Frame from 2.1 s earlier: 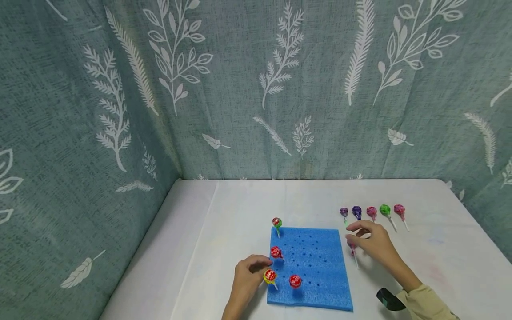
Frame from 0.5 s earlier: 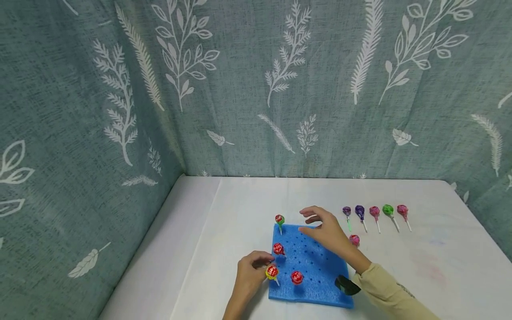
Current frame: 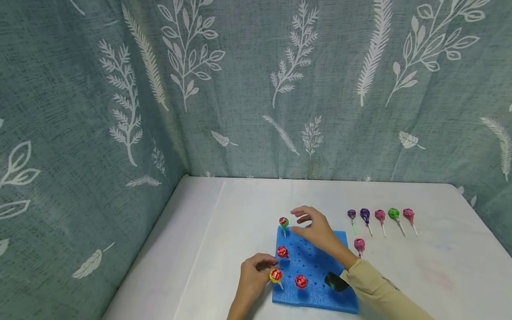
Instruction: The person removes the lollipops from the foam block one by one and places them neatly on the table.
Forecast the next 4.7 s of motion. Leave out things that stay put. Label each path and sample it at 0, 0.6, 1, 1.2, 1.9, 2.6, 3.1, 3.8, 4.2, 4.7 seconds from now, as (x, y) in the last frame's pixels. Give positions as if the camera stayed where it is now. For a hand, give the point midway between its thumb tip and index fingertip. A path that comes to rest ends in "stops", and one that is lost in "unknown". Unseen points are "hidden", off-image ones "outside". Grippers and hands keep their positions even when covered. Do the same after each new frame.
green and red lollipop: (284, 224) (283, 225) (284, 226) (285, 227) (291, 220) (322, 220) (341, 221) (358, 225) (365, 230) (373, 236)
right hand: (284, 219) (273, 224) (274, 225) (275, 226) (282, 217) (312, 217) (330, 216) (346, 220) (353, 225) (360, 230)

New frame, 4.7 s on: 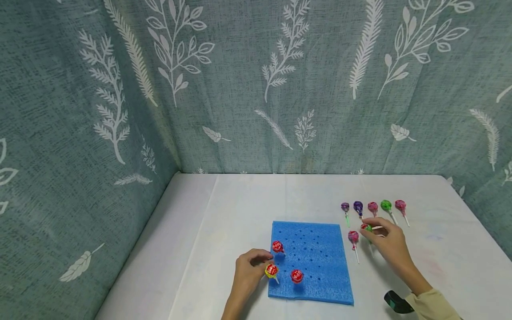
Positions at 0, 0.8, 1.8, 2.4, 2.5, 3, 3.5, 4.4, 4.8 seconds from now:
green and red lollipop: (366, 229) (369, 238) stops
right hand: (354, 224) (358, 234) (359, 235) (361, 231) (361, 229) (346, 228) (325, 234) (299, 254) (289, 265)

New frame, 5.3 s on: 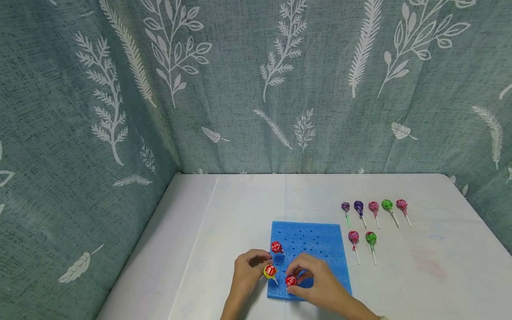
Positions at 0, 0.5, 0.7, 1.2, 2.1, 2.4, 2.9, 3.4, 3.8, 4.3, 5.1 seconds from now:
red lollipop: (291, 281) (292, 273) (293, 268) (310, 255) (350, 238) (356, 237) (368, 236) (378, 234) (385, 235) stops
right hand: (279, 280) (281, 273) (283, 269) (300, 254) (341, 236) (347, 234) (358, 233) (368, 228) (374, 227) stops

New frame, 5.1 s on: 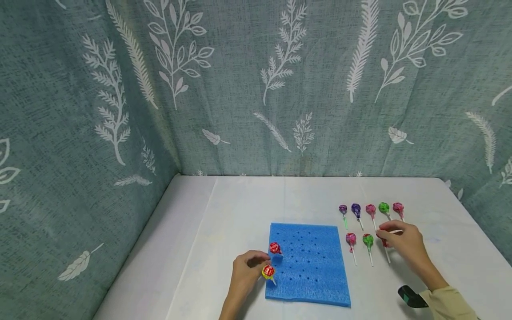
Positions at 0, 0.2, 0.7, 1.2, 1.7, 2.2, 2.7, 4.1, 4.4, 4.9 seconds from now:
right hand: (369, 228) (373, 230) (371, 235) (371, 236) (372, 236) (370, 234) (356, 232) (291, 249) (275, 248) (260, 254)

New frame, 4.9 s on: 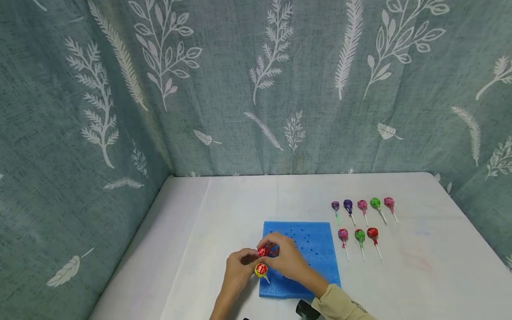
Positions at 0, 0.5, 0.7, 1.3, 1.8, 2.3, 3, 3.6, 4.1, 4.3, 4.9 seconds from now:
red lollipop: (263, 252) (269, 245) (270, 239) (286, 229) (302, 226) (318, 226) (335, 228) (348, 229) (356, 227) (361, 227) (377, 229)
right hand: (252, 253) (258, 246) (259, 239) (275, 229) (291, 226) (306, 225) (324, 226) (335, 225) (344, 225) (348, 224) (363, 224)

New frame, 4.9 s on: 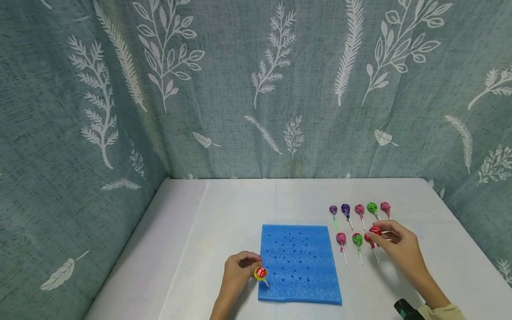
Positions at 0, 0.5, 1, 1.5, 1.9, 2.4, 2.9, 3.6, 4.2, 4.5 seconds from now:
red lollipop: (375, 232) (384, 232) (388, 235) stops
right hand: (362, 228) (371, 227) (376, 232) (379, 235) (377, 234) (378, 234) (377, 232) (360, 225) (335, 228) (324, 234)

